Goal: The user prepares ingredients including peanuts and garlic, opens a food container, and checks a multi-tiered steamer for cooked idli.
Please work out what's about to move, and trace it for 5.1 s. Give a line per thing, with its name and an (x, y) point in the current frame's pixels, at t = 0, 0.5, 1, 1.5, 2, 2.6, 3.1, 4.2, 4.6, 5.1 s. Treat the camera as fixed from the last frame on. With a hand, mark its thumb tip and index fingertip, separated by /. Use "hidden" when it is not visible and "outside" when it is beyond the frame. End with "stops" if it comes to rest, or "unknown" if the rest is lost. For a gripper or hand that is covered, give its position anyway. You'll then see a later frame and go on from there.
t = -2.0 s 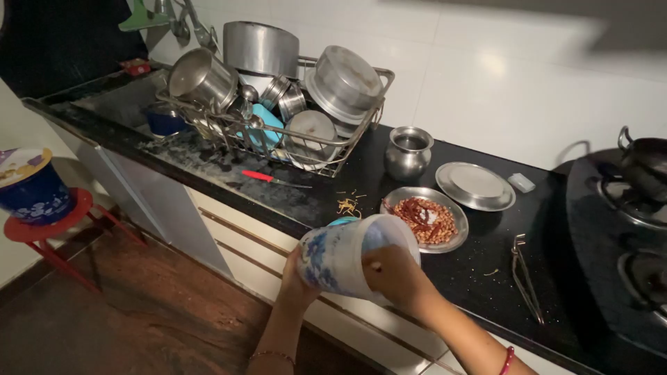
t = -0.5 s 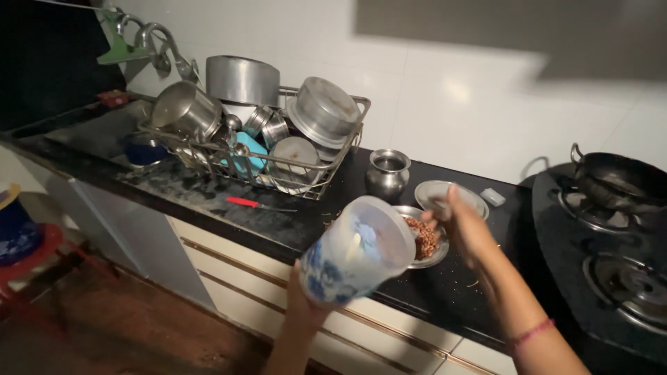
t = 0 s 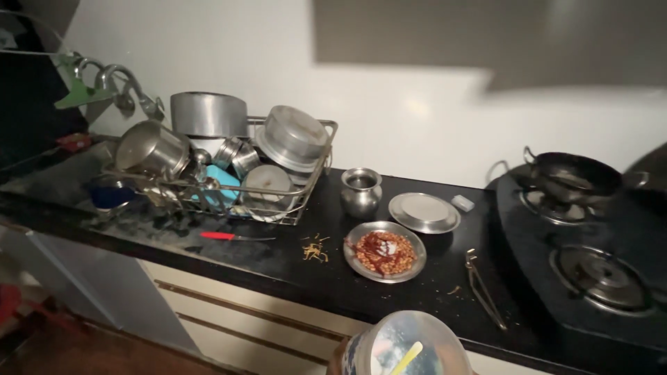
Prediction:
translucent container with blue flowers: (487, 335) outside outside outside outside outside outside outside outside outside

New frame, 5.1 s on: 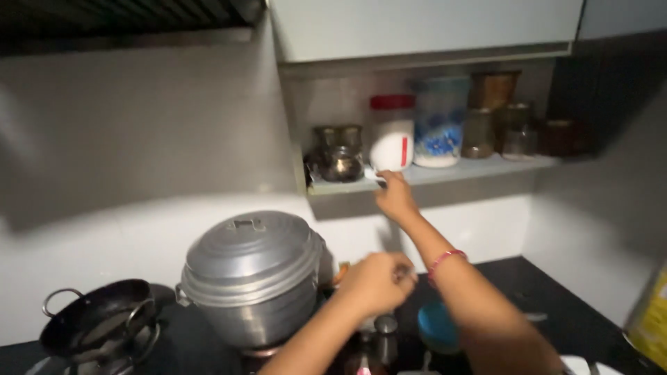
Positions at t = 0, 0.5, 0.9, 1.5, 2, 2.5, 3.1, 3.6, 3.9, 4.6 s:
small round white plastic mixer coupler: (373, 174) (371, 175) (372, 167) (372, 167) (372, 167) (372, 167) (372, 167) (386, 146) (418, 129) outside
left hand: (414, 281)/(409, 271) (357, 273)/(359, 268) (361, 275)/(361, 269) (344, 313)/(344, 310) (345, 304)/(346, 299) (356, 259)/(352, 244) (350, 246)/(348, 235) (354, 248)/(355, 240) (401, 249)/(390, 219) (637, 289)/(631, 253)
right hand: (378, 191)/(379, 174) (372, 182)/(374, 167) (356, 201)/(351, 215) (351, 270)/(360, 293) (357, 268)/(368, 292) (374, 216)/(379, 220) (387, 168)/(390, 155) (382, 167)/(391, 158) (422, 175)/(434, 151) outside

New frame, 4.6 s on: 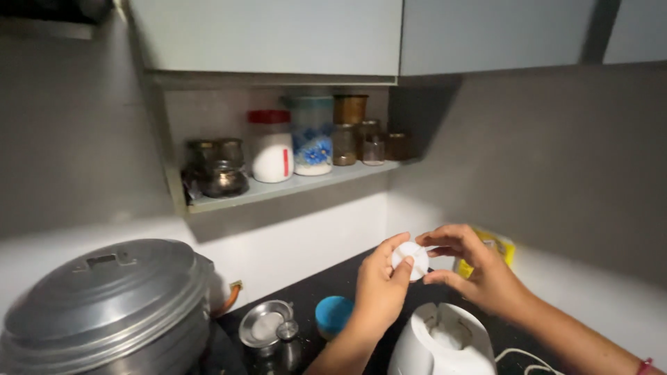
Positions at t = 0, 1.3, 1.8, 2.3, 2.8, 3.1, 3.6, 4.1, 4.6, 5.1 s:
small round white plastic mixer coupler: (411, 260) (394, 259) (405, 268) outside outside outside hidden hidden hidden hidden
left hand: (409, 259)/(406, 237) (391, 276)/(393, 266) (397, 272)/(401, 265) (468, 336)/(473, 321) outside outside unknown
right hand: (430, 276)/(432, 238) (454, 329)/(439, 322) (453, 299)/(433, 288) outside/(491, 310) outside outside unknown

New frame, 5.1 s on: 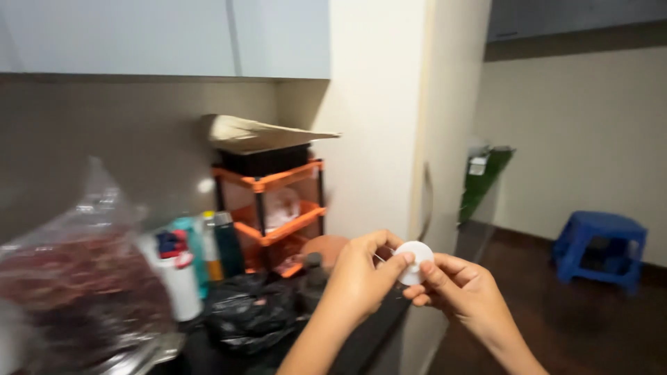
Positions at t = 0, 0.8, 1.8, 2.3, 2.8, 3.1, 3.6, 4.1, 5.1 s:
small round white plastic mixer coupler: (414, 261) (409, 156) (412, 155) (454, 143) (466, 149) (474, 113) (453, 102) (434, 92) hidden
tall beige pantry door: (448, 177) (448, 177) (487, 100) (512, 64) (543, 19) outside outside outside hidden
left hand: (408, 252)/(403, 256) (418, 154)/(402, 147) (425, 155)/(407, 147) (465, 144)/(450, 140) (477, 149)/(464, 147) (484, 110)/(471, 113) (458, 82)/(452, 89) (441, 87)/(426, 85) (436, 77)/(431, 70)
right hand: (430, 265)/(411, 263) (434, 163)/(438, 157) (449, 160)/(448, 172) unknown

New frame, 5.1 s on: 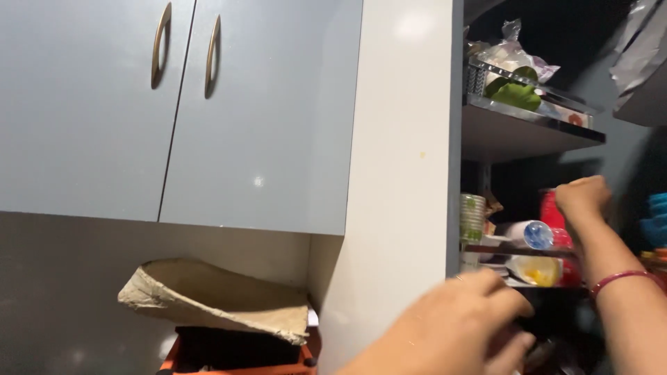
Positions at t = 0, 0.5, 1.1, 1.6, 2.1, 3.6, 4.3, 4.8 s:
small round white plastic mixer coupler: hidden hidden hidden (578, 180) outside hidden outside outside
tall red cylindrical can: (557, 229) (556, 205) (555, 181) (575, 166) (591, 210) outside outside outside
clear plastic can lid: hidden hidden (557, 170) (579, 146) (618, 117) outside outside outside
left hand: (525, 350)/(515, 321) (538, 296)/(517, 298) (550, 323)/(535, 312) (530, 284)/(521, 226) (605, 324)/(491, 190) outside outside outside
right hand: (570, 193)/(566, 198) (535, 215)/(564, 205) (546, 178)/(549, 181) (558, 172)/(589, 162) (605, 148)/outside outside outside outside

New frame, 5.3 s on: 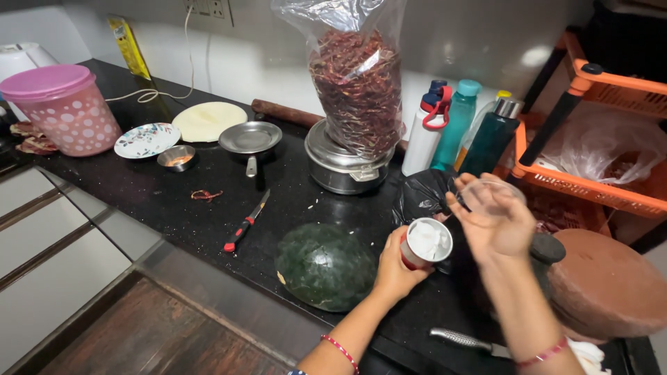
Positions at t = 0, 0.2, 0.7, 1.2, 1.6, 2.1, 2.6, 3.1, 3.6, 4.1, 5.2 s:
small round white plastic mixer coupler: (426, 240) (428, 245) (434, 257) (425, 254) (418, 253) (425, 251) (421, 240) (423, 261) hidden hidden hidden
tall red cylindrical can: (423, 248) (425, 251) (417, 254) (417, 252) (413, 256) (417, 253) (415, 253) (419, 259) (419, 256) (435, 278) (431, 270)
clear plastic can lid: (490, 198) (516, 210) (458, 282) (449, 280) (450, 264) (452, 244) (454, 222) (439, 223) (431, 252) (437, 259) (430, 257)
left hand: (432, 269)/(409, 228) (433, 270)/(414, 230) (428, 275)/(416, 234) (424, 271)/(409, 232) (428, 269)/(405, 233) (424, 269)/(407, 233) (426, 267)/(406, 230) (429, 273)/(409, 232) (434, 276)/(415, 237) (456, 288)/(431, 239) (453, 282)/(429, 233)
right hand: (508, 189)/(490, 174) (510, 207)/(514, 173) (461, 300)/(422, 253) (453, 293)/(431, 258) (435, 262)/(425, 239) (436, 265)/(446, 241) (438, 245)/(440, 228) (424, 251)/(421, 240) (412, 267)/(418, 228) (426, 240)/(418, 234) (419, 229)/(413, 218)

